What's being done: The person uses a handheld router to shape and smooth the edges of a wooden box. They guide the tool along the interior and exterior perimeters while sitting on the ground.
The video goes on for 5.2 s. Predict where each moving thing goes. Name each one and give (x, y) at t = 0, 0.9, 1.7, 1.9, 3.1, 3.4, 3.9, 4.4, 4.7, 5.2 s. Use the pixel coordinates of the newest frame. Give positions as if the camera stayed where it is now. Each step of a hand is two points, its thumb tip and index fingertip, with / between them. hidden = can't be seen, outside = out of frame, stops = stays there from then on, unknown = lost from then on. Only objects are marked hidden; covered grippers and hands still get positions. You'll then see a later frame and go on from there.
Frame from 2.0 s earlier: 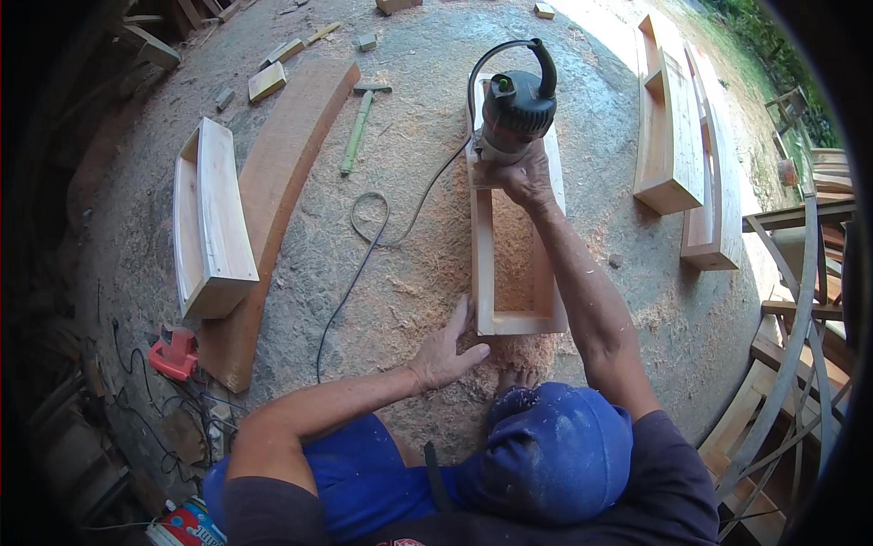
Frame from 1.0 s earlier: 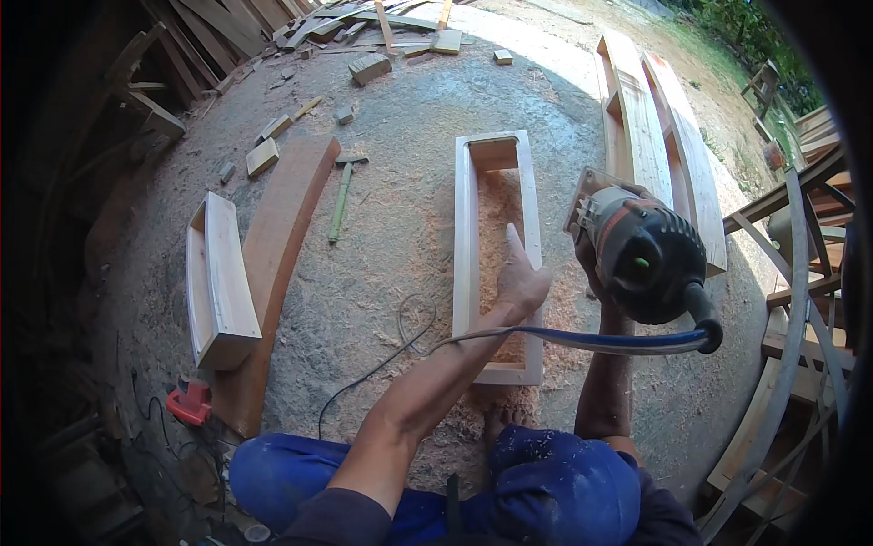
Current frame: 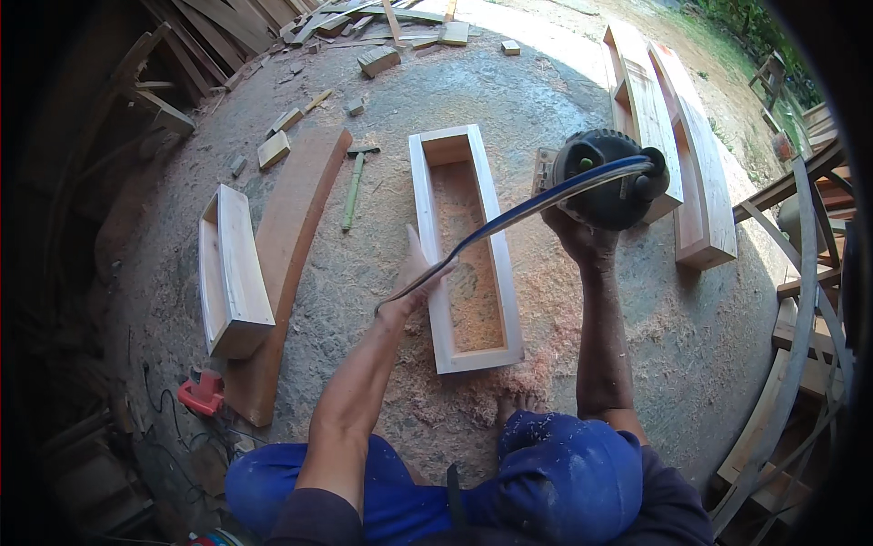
black corded handheld router: (600, 180) (505, 116) (494, 123) (499, 121) (442, 137) (443, 155) (439, 155) (442, 133) (440, 125) (438, 118)
open rectangular wooden box frame: (464, 248) (463, 275) (469, 275) stops
left hand: (450, 249)/(403, 229) (456, 210)/(429, 139) (474, 184)/(473, 150) (480, 179)/(480, 145) (437, 205)/(437, 165) (441, 219)/(435, 175) (448, 258)/(423, 215) (450, 259)/(419, 226) stops
right hand: (546, 190)/(560, 163) (469, 161)/(490, 117) (465, 164)/(482, 127) (470, 162)/(484, 127) (424, 177)/(441, 139) (424, 198)/(440, 158) (419, 200)/(436, 158) (424, 178)/(440, 142) (422, 169)/(438, 134) (421, 159)/(436, 126)

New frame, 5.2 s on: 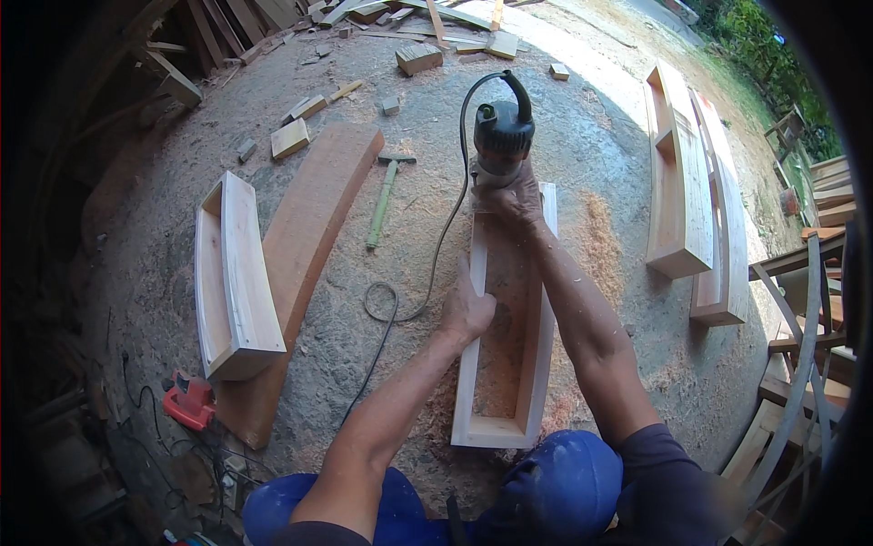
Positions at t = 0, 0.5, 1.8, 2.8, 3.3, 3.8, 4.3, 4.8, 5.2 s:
black corded handheld router: (501, 142) (504, 139) (541, 145) (564, 148) (542, 147) (520, 153) (517, 176) (521, 258) (520, 316)
open rectangular wooden box frame: (507, 315) (508, 316) (510, 311) (509, 312) (541, 290) stops
left hand: (485, 298)/(455, 251) (488, 299)/(458, 254) (484, 295)/(460, 253) (485, 310)/(459, 264) (531, 252)/(489, 208) (513, 229)/(506, 175) (508, 253)/(507, 205) (516, 318)/(527, 272) (508, 364)/(490, 318)
right hand: (474, 184)/(496, 150) (475, 184)/(497, 146) (504, 179)/(526, 155) (525, 182)/(552, 158) (508, 188)/(531, 150) (495, 198)/(515, 155) (493, 223)/(515, 180) (491, 297)/(511, 252) (484, 345)/(503, 298)

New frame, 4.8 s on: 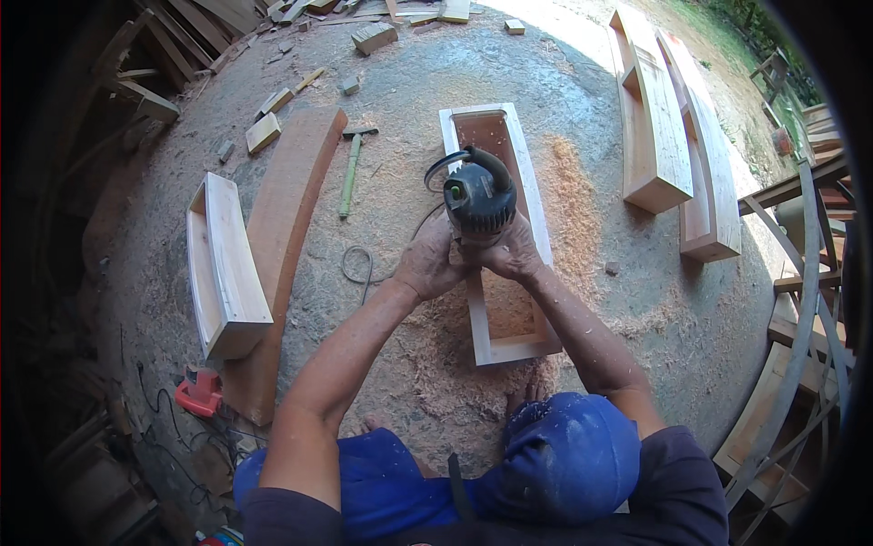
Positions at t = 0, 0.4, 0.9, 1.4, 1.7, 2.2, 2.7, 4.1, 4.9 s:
black corded handheld router: (479, 203) (486, 260) (483, 239) (479, 199) (473, 177) (465, 142) (454, 111) (482, 226) (508, 333)
left hand: (481, 263)/(485, 215) (483, 311)/(458, 267) (491, 329)/(467, 275) (494, 329)/(461, 276) (491, 330)/(458, 279) (492, 333)/(457, 281) (494, 333)/(457, 282) (491, 288)/(488, 242) (498, 372)/(500, 317)
right hand: (455, 246)/(470, 200) (454, 294)/(465, 244) (454, 268)/(477, 219) (452, 244)/(471, 198) (452, 225)/(469, 180) (448, 191)/(467, 148) (440, 160)/(455, 114) (457, 269)/(474, 220) (482, 360)/(490, 315)

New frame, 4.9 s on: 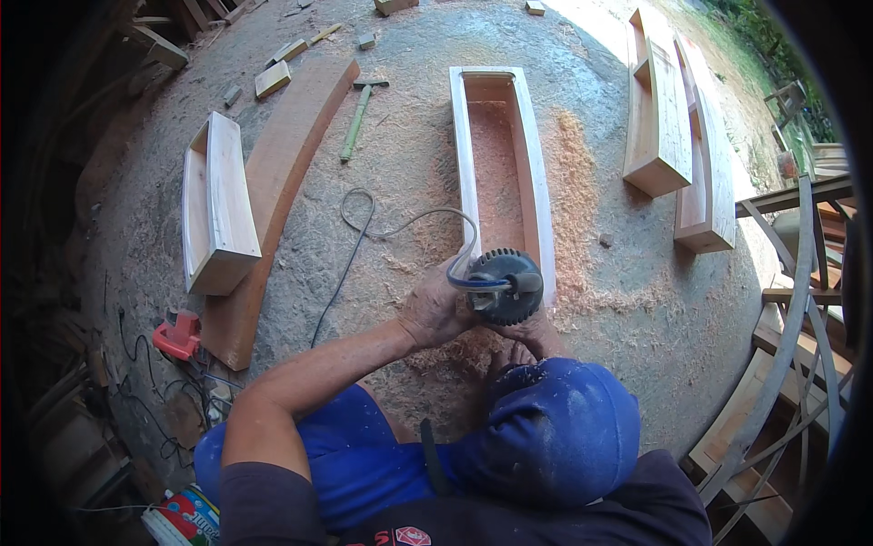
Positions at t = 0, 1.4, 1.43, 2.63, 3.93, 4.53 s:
black corded handheld router: (501, 287) (505, 241) (506, 239) (486, 177) (633, 193) (621, 193)
open rectangular wooden box frame: (502, 188) (502, 177) (502, 177) (498, 182) (459, 159) (463, 212)
left hand: (487, 325)/(494, 268) (490, 305)/(471, 271) (491, 305)/(471, 270) (492, 293)/(456, 249) (491, 176)/(478, 155) (437, 190)/(397, 140)
right hand: (471, 312)/(484, 266) (475, 269)/(487, 224) (475, 269)/(486, 226) (464, 203)/(481, 157) (595, 179)/(602, 153) (564, 207)/(586, 169)

